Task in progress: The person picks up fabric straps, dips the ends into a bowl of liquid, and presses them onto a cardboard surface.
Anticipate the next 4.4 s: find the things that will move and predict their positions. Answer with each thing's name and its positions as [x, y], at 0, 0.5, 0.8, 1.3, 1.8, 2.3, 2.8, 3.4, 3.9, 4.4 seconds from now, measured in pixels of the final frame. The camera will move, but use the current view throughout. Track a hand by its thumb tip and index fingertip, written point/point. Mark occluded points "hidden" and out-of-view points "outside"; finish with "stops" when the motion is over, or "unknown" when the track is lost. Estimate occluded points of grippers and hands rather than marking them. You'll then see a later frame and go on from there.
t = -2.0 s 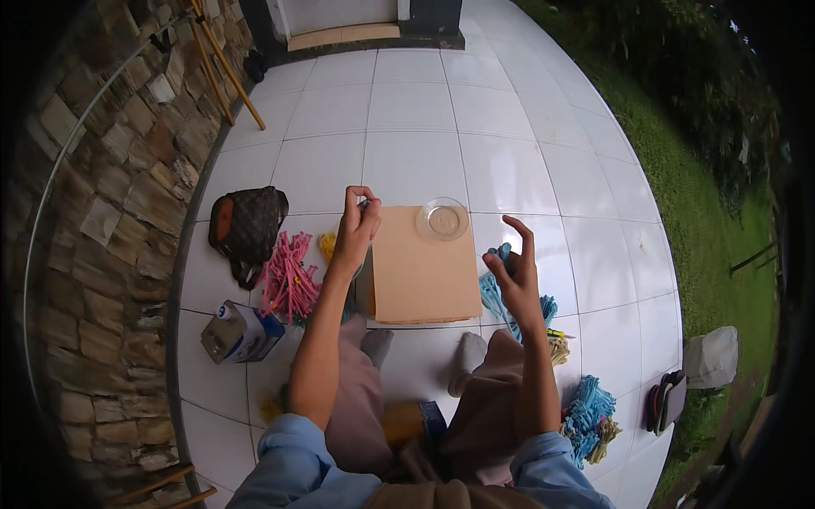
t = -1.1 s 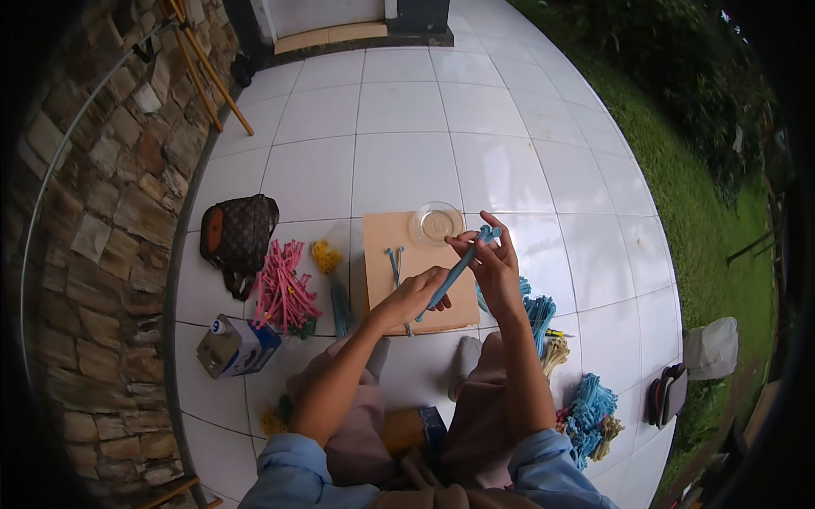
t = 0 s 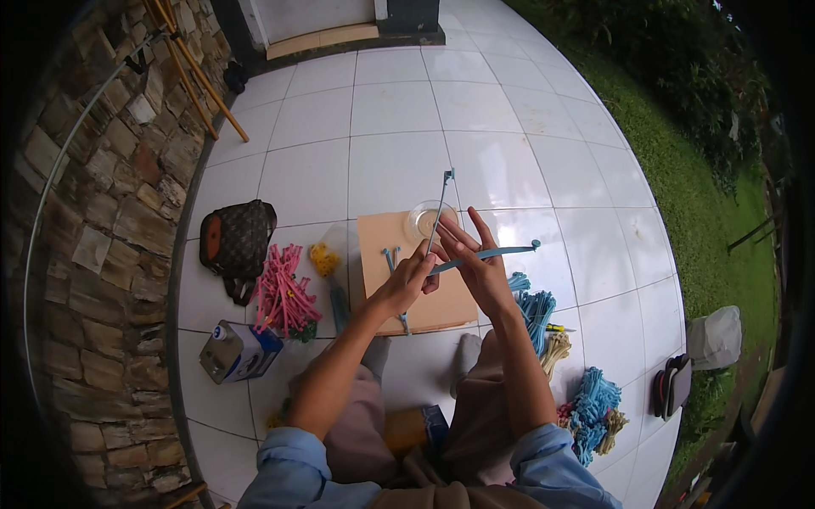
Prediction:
light blue knotted fabric strap: [446, 258] [425, 220] [447, 222] [423, 249] [431, 251] [481, 254] [462, 261] stops
left hand: [435, 254]/[441, 259] [435, 246]/[441, 246] [449, 267]/[442, 253] [387, 213]/[399, 203] [388, 225]/[392, 221] [389, 231]/[393, 224] [398, 274]/[398, 267] [442, 278]/[438, 269] stops
right hand: [462, 241]/[470, 210] [459, 243]/[444, 220] [455, 243]/[439, 235] [452, 274]/[440, 275] [457, 270]/[457, 248] [491, 260]/[511, 238] [470, 261]/[483, 246] [469, 272]/[479, 252] stops

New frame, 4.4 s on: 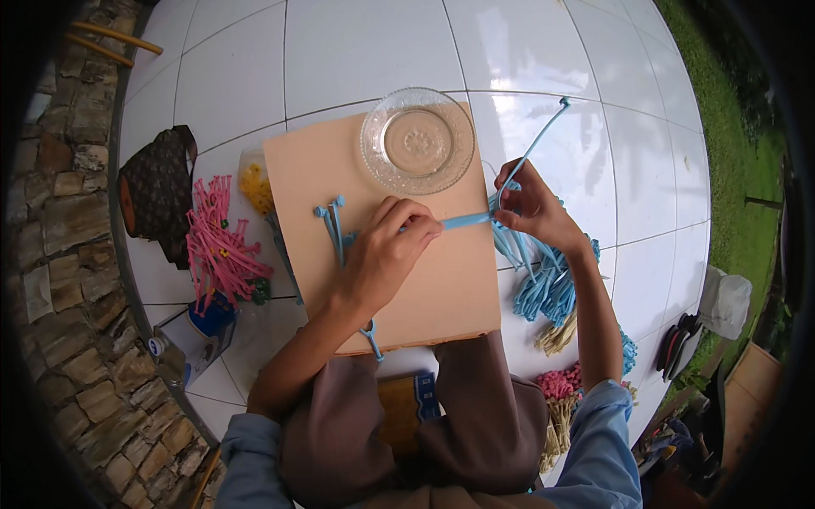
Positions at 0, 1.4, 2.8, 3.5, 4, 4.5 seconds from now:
light blue knotted fabric strap: [481, 218] [474, 216] [472, 209] [470, 214] [460, 214] [457, 215]
right hand: [495, 218]/[497, 183] [488, 209]/[516, 159] [493, 184]/[544, 155] [499, 210]/[490, 190] [484, 188]/[446, 133] [478, 191]/[439, 140]

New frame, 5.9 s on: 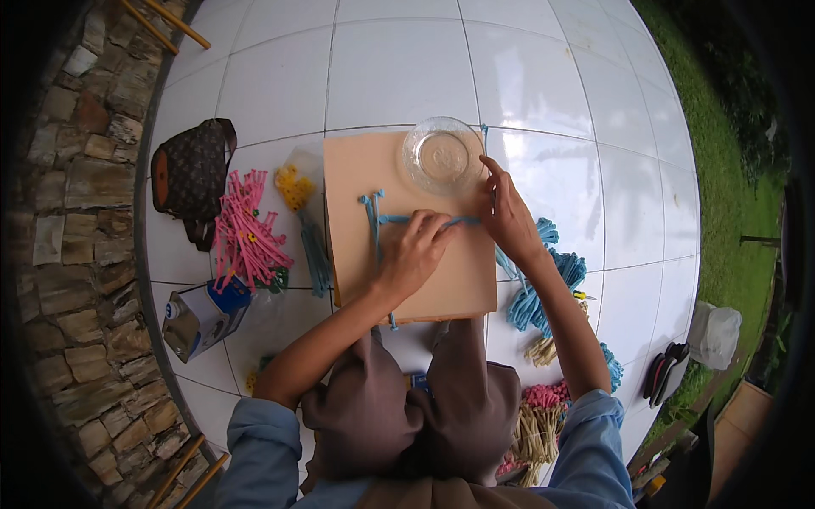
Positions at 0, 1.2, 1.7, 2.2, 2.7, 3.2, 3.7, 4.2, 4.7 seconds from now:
light blue knotted fabric strap: [469, 220] [463, 221] [480, 220] [494, 231] [451, 288] [403, 295] [382, 262] [378, 270] [347, 296]
left hand: [441, 240]/[456, 225] [435, 244]/[455, 225] [435, 243]/[456, 224] [445, 230]/[448, 221] [413, 307]/[373, 264] [391, 295]/[386, 284] [195, 206]/[203, 217] [338, 263]/[328, 249] [371, 300]/[392, 296]
right hand: [489, 205]/[482, 163] [481, 240]/[470, 221] [496, 208]/[512, 176] [510, 226]/[538, 203] [496, 317]/[594, 260] [430, 299]/[459, 284] [435, 281]/[494, 229] [405, 276]/[448, 225] [403, 296]/[446, 244]

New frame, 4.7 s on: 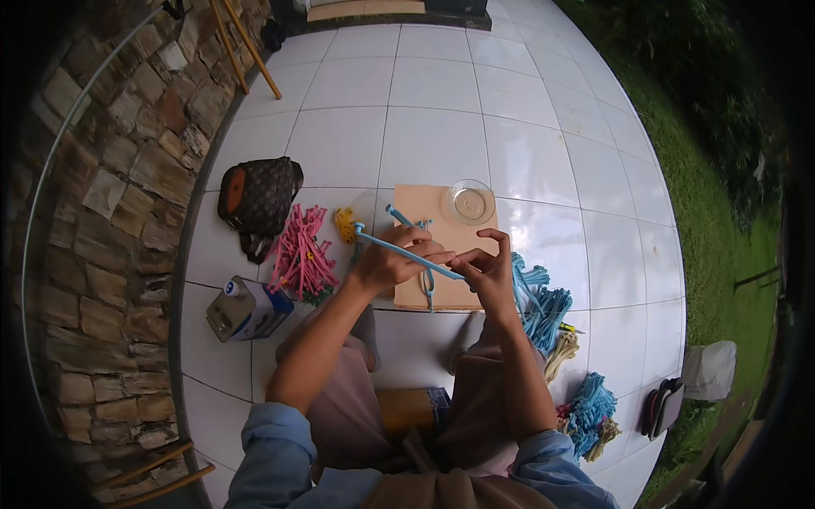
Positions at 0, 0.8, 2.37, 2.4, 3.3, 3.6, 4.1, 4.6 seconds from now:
light blue knotted fabric strap: [420, 258] [467, 258] [469, 250] [479, 251] [346, 223] [323, 265] [365, 275] hidden
left hand: [435, 262]/[450, 253] [469, 256]/[469, 246] [344, 193]/[356, 211] [346, 195]/[359, 216] [347, 227]/[345, 227] [317, 252]/[308, 248] [363, 264]/[359, 261] [330, 204]/[330, 191]
right hand: [454, 259]/[477, 234] [481, 258]/[508, 242] [488, 247]/[512, 241] [491, 246]/[516, 241] [346, 244]/[367, 218] [347, 230]/[349, 206] [368, 257]/[376, 244] [380, 196]/[380, 188]

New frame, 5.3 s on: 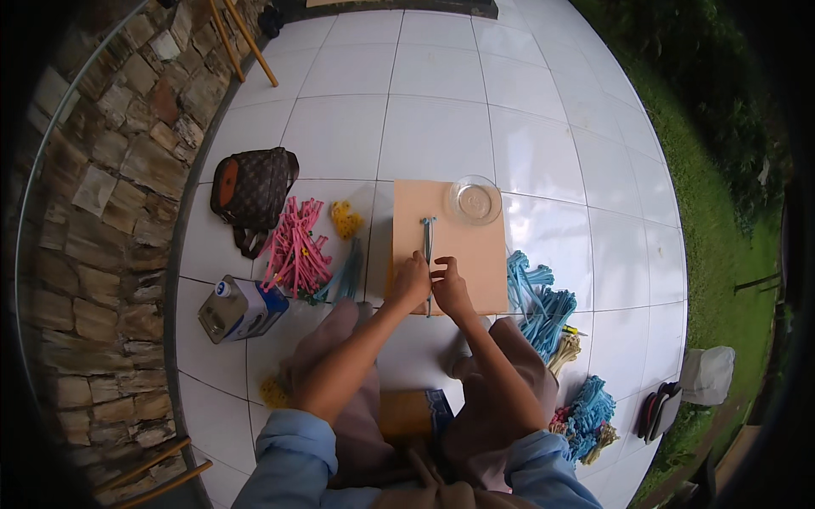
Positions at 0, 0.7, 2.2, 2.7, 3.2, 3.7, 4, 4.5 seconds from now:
light blue knotted fabric strap: [429, 261] [438, 212] [485, 227] [496, 228] [464, 189] [512, 204] [519, 235] [463, 187]
left hand: [426, 276]/[418, 261] [413, 186]/[424, 175] [458, 243]/[455, 238] [458, 243]/[446, 232] [457, 210]/[461, 214] [474, 232]/[465, 227] [481, 247]/[473, 238] [464, 219]/[459, 224]
right hand: [432, 281]/[437, 261] [464, 248]/[482, 215] [513, 211]/[536, 187] [536, 221]/[563, 191] [469, 233]/[473, 208] [510, 217]/[513, 190] [565, 209]/[561, 187] [469, 238]/[503, 201]

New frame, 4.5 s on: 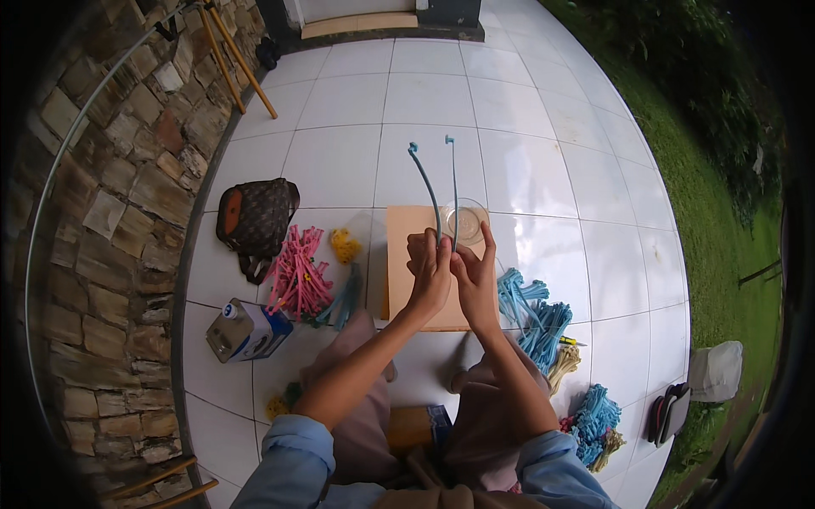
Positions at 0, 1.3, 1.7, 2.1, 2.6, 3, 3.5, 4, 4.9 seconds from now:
light blue knotted fabric strap: [444, 210] [503, 267] [500, 267] [489, 260] stops
left hand: [447, 239]/[444, 244] [480, 266]/[481, 267] [476, 268]/[475, 265] [460, 271]/[466, 263] [450, 266]/[465, 256] [449, 269]/[464, 259] [452, 261]/[482, 253] stops
right hand: [452, 256]/[483, 220] [516, 258]/[560, 231] [507, 267]/[513, 246] [497, 257]/[510, 244] [495, 257]/[509, 244] [494, 265]/[507, 250] [495, 264]/[509, 254] [495, 269]/[505, 254] [498, 279]/[491, 255]

